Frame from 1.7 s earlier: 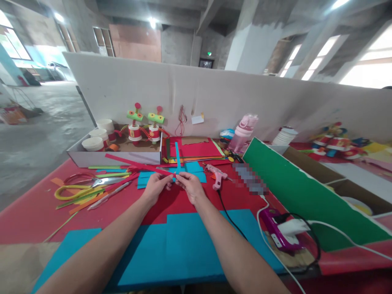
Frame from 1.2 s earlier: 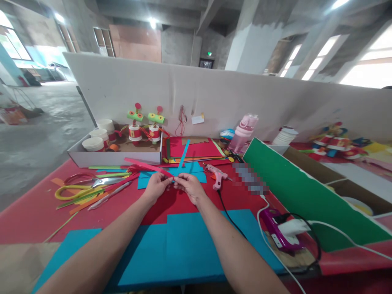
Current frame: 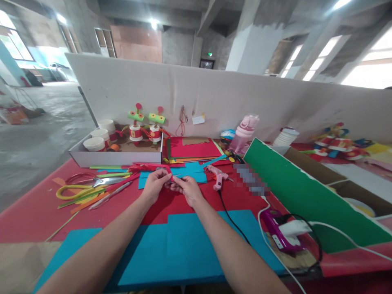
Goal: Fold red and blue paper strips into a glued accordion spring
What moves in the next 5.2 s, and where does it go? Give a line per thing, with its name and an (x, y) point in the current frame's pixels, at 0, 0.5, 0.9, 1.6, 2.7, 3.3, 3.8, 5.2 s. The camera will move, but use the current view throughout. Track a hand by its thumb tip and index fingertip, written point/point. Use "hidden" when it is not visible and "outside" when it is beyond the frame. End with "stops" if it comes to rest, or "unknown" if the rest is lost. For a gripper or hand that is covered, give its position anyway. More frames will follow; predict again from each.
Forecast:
left hand: (173, 174)/(169, 178) (174, 174)/(169, 177) (175, 174)/(173, 179) (171, 168)/(171, 166) (175, 174)/(171, 180) (176, 176)/(174, 180) (173, 174)/(169, 179) (175, 179)/(172, 181)
right hand: (173, 176)/(174, 181) (171, 178)/(172, 181) (175, 175)/(175, 177) (170, 184)/(172, 184) (172, 177)/(174, 180) (175, 174)/(177, 177) stops

